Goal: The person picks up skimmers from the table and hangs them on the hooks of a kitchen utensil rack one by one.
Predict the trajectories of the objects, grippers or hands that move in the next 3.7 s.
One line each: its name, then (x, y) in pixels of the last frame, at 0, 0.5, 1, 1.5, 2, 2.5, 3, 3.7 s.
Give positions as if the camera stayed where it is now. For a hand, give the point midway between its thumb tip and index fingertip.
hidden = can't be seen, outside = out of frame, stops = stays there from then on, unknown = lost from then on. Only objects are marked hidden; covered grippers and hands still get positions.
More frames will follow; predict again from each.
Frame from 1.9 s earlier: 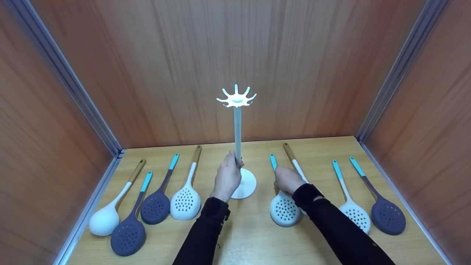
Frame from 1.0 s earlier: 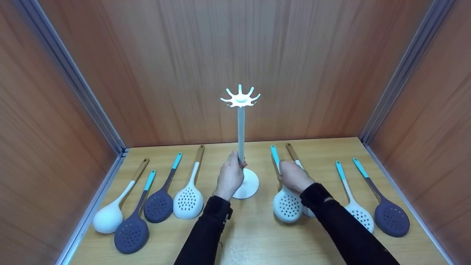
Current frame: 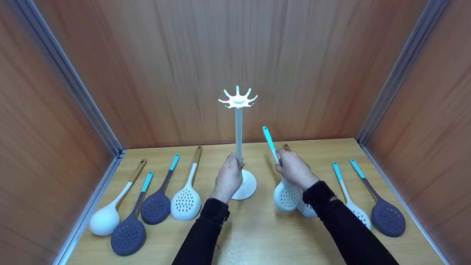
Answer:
light grey skimmer with turquoise handle: (283, 174) (283, 167) (284, 156) (281, 145) (277, 135) (273, 126) (269, 118) (270, 114)
right hand: (273, 159) (274, 154) (276, 146) (274, 137) (270, 129) (267, 122) (265, 115) (263, 112)

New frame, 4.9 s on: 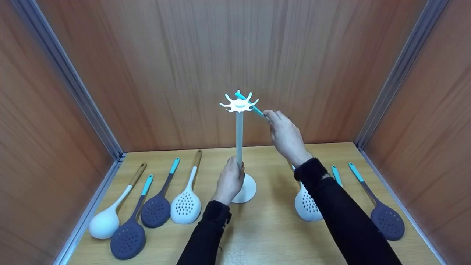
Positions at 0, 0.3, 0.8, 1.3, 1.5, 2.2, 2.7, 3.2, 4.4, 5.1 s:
light grey skimmer with turquoise handle: (270, 122) (268, 124) (264, 129) (258, 132) (255, 134) (246, 136) (244, 139) stops
right hand: (263, 119) (261, 121) (258, 125) (252, 128) (248, 129) (240, 130) (238, 131) (246, 132) (274, 148) (283, 156)

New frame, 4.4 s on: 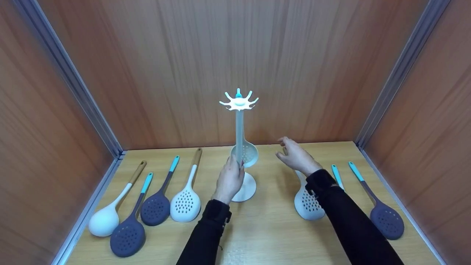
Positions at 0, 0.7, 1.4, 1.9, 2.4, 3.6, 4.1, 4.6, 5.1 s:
white skimmer with wooden handle: (304, 185) (304, 185) (304, 185) (303, 184) (303, 184) (303, 183) (303, 180) (301, 175) (301, 171)
right hand: (273, 147) (283, 155) (289, 162) (290, 167) (292, 175) (292, 173) (291, 168) (290, 164) (289, 159)

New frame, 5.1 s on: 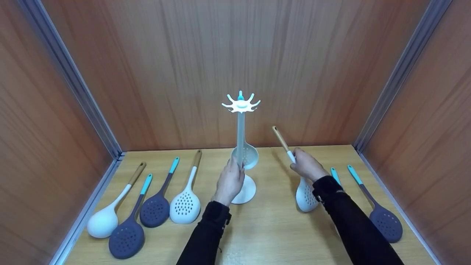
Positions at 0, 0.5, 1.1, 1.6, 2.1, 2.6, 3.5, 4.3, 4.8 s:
white skimmer with wooden handle: (301, 173) (299, 167) (298, 161) (295, 157) (292, 149) (290, 141) (287, 131) (284, 128) (283, 129)
right hand: (289, 162) (287, 157) (288, 152) (287, 149) (284, 143) (282, 136) (280, 125) (277, 124) (275, 125)

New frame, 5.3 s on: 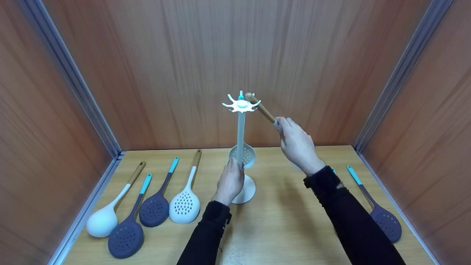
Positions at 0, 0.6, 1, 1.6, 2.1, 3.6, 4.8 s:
white skimmer with wooden handle: (281, 131) (278, 134) (275, 136) (270, 138) (265, 139) (253, 140) (253, 140)
right hand: (273, 126) (272, 130) (268, 133) (264, 134) (260, 135) (271, 140) (298, 156)

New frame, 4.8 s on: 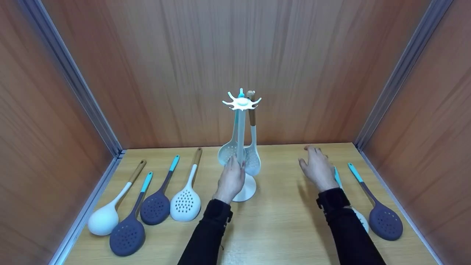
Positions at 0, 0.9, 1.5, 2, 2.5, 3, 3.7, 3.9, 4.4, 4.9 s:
light grey skimmer with turquoise handle: (347, 202) (347, 202) (347, 202) (347, 202) (346, 201) (345, 201) (339, 200) stops
right hand: (299, 154) (313, 169) (317, 174) (320, 177) (323, 179) (322, 179) (316, 178) (316, 178) (321, 182) (319, 182)

